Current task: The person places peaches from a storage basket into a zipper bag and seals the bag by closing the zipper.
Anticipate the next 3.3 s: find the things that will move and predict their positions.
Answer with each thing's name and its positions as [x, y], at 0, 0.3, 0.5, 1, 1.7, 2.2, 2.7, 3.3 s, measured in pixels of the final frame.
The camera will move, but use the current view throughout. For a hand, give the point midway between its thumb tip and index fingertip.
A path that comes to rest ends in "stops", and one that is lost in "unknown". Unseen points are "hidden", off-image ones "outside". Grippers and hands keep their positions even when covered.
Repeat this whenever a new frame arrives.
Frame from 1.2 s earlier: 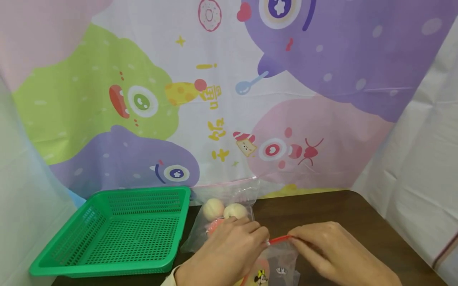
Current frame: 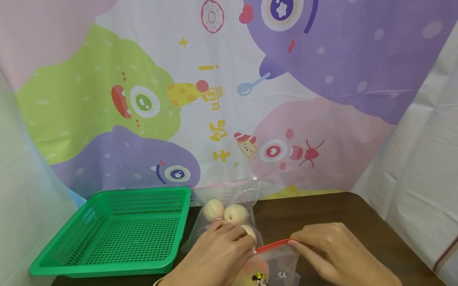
clear cartoon-print bag of peaches with red zipper: [268, 266] [266, 266] [265, 266] [262, 266] [257, 265] [250, 264] [246, 262] hidden
left hand: [248, 245] [245, 247] [244, 247] [239, 250] [227, 252] [215, 250] [197, 249] unknown
right hand: [285, 245] [287, 242] [287, 241] [288, 241] [291, 239] [291, 233] [295, 228] unknown

